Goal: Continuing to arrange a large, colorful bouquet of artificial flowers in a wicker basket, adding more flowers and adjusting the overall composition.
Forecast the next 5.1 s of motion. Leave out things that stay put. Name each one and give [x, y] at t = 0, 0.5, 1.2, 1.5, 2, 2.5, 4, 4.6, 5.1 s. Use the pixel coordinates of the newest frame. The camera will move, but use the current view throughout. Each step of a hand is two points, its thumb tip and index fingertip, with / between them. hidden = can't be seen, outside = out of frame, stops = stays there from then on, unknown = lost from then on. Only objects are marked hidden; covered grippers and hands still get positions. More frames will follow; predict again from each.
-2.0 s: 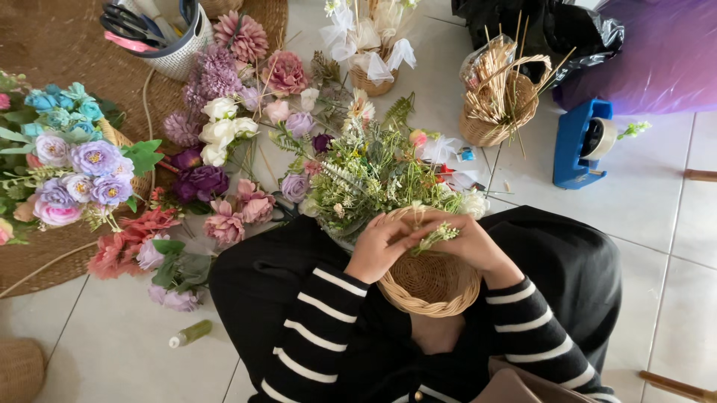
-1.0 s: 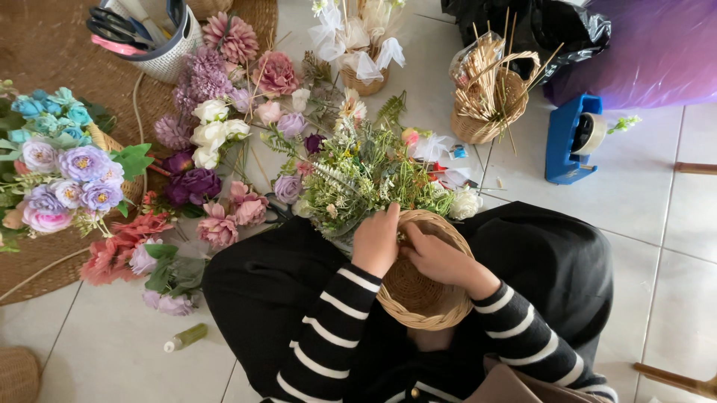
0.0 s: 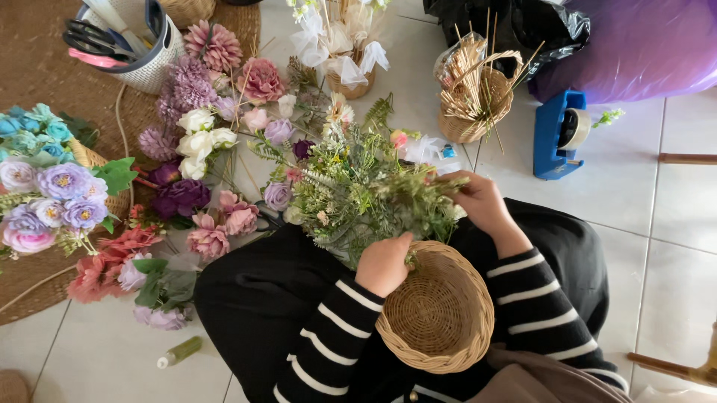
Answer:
small pale green sprig: [411, 261] [404, 278] stops
bunch of green filler sprigs: [426, 193] [469, 178] [447, 193] [479, 183] [465, 193] [451, 193] [512, 208] [506, 185] [472, 188]
gray-green leafy stem: hidden hidden hidden hidden hidden hidden [379, 222] [439, 212] [398, 234]
left hand: [407, 273]/[410, 248] [422, 283]/[424, 233] [379, 222]/[386, 218] [347, 228]/[353, 220] [375, 229]/[356, 219] [362, 217]/[382, 233] [386, 223]/[389, 221] [410, 251]/[433, 254] [384, 236]/[396, 239]
right hand: [444, 197]/[440, 183] [470, 192]/[481, 210] [441, 202]/[438, 194] [473, 187]/[468, 186] [429, 205]/[446, 200] [420, 217]/[440, 179] [498, 223]/[491, 240] [492, 182]/[485, 183] [481, 188]/[458, 206]

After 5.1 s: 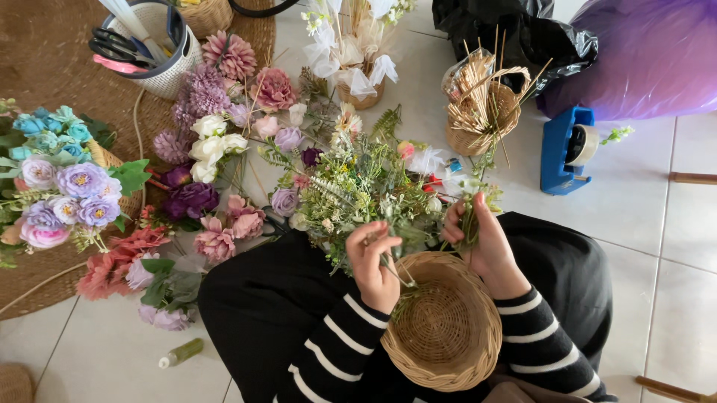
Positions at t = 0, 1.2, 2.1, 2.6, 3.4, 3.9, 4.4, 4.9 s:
bunch of green filler sprigs: [477, 201] [497, 185] [438, 206] [440, 202] [466, 193] [487, 187] [420, 209] [421, 206]
left hand: [388, 246]/[399, 248] [428, 256]/[420, 246] [409, 239]/[399, 241] [394, 233]/[390, 235] [415, 238]/[416, 225] [382, 230]/[395, 220] [397, 231]/[396, 212] [400, 227]/[400, 223]
right hand: [486, 202]/[462, 219] [465, 210]/[471, 180] [416, 221]/[424, 223] [420, 209]/[415, 219] [450, 197]/[441, 199] [459, 192]/[464, 198] [396, 247]/[399, 226] [394, 232]/[404, 219]

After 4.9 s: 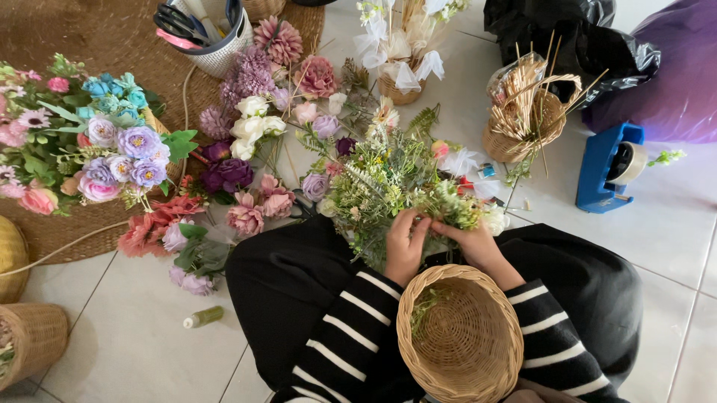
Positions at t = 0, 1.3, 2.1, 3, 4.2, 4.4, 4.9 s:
bunch of green filler sprigs: [455, 206] [480, 199] [470, 205] [508, 168] [491, 194] [453, 200] [541, 185]
left hand: [431, 224]/[430, 221] [445, 236]/[443, 233] [449, 240]/[441, 237] [428, 280]/[416, 284] [396, 211]/[393, 215] [432, 224]/[421, 228] [453, 236]/[440, 215]
right hand: [424, 228]/[436, 217] [453, 213]/[457, 209] [441, 226]/[445, 220] [496, 188]/[530, 169] [458, 207]/[464, 210] [426, 225]/[436, 207] [531, 193]/[531, 171]

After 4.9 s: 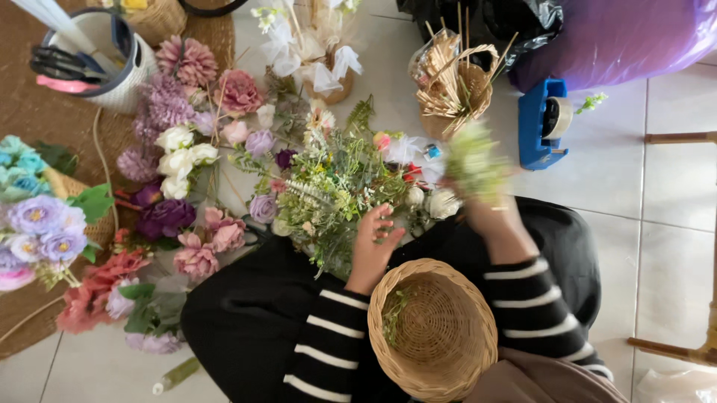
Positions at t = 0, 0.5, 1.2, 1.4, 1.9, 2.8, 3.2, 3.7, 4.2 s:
bunch of green filler sprigs: [475, 165] [631, 107] [640, 111] [662, 115] [400, 199] [396, 197] [419, 187] [429, 179] [405, 194]
white-tipped flower sprig: [592, 102] [592, 102] [630, 83] [670, 48] hidden hidden hidden hidden hidden
left hand: [404, 233]/[388, 213] [431, 250]/[430, 222] [428, 247]/[425, 217] [426, 250]/[421, 222] [366, 219]/[374, 210] [382, 227]/[384, 225] [377, 224]/[378, 225] [373, 226]/[372, 225] [365, 217]/[381, 233]
right hand: [468, 175]/[463, 151] [600, 116]/[627, 108] [621, 105]/[642, 123] [625, 126]/[626, 103] [380, 233]/[385, 240] [378, 228]/[382, 202] [396, 208]/[402, 188] [414, 193]/[415, 180] [391, 219]/[389, 205]

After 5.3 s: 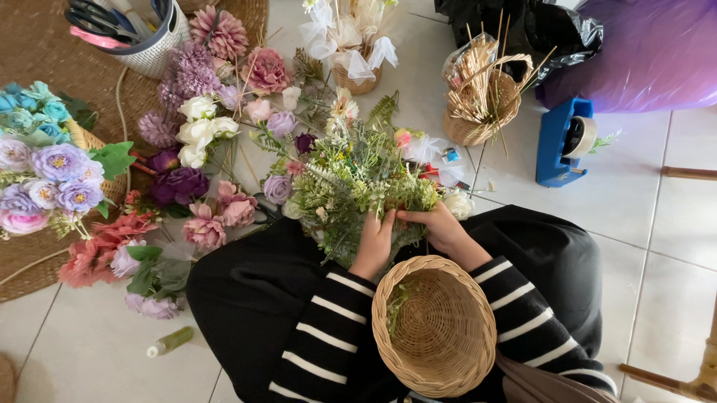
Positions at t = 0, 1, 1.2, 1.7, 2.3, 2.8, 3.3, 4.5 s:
left hand: [393, 216]/[391, 202] [413, 220]/[409, 222] [411, 222]/[403, 213] [388, 214]/[399, 226] [373, 217]/[378, 220] [397, 213]/[402, 216] [390, 216]/[398, 224] [419, 227]/[411, 221]
right hand: [392, 219]/[399, 208] [412, 201]/[413, 190] [410, 208]/[412, 194] [404, 211]/[404, 196] [408, 210]/[410, 209] [400, 221]/[403, 213] [415, 206]/[412, 194] [417, 201]/[412, 204]

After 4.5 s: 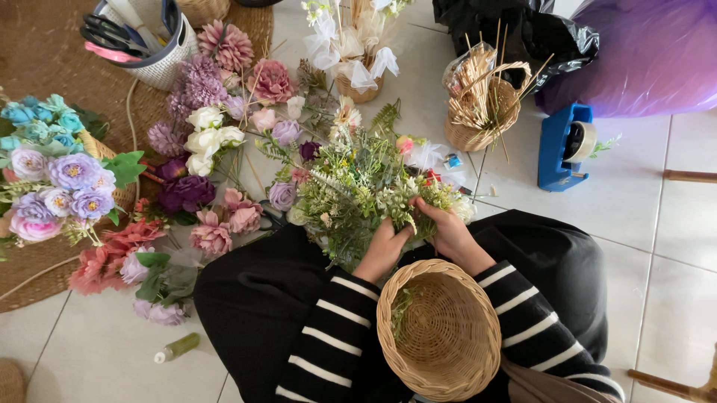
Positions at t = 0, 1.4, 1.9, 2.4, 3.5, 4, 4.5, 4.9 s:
bunch of green filler sprigs: [409, 199] [396, 200] [397, 202] [385, 200] [387, 197] [397, 203] [371, 196] [387, 199]
left hand: [421, 232]/[413, 226] [405, 224]/[411, 228] [412, 235]/[407, 220] [405, 222]/[373, 230] [392, 218]/[398, 221] [415, 233]/[401, 226] [387, 210]/[389, 230] [400, 223]/[395, 213]
right hand: [419, 206]/[414, 209] [404, 230]/[410, 225] [406, 226]/[412, 224] [426, 206]/[419, 204] [420, 215]/[426, 196] [425, 210]/[431, 194] [440, 195]/[437, 183] [405, 222]/[411, 190]

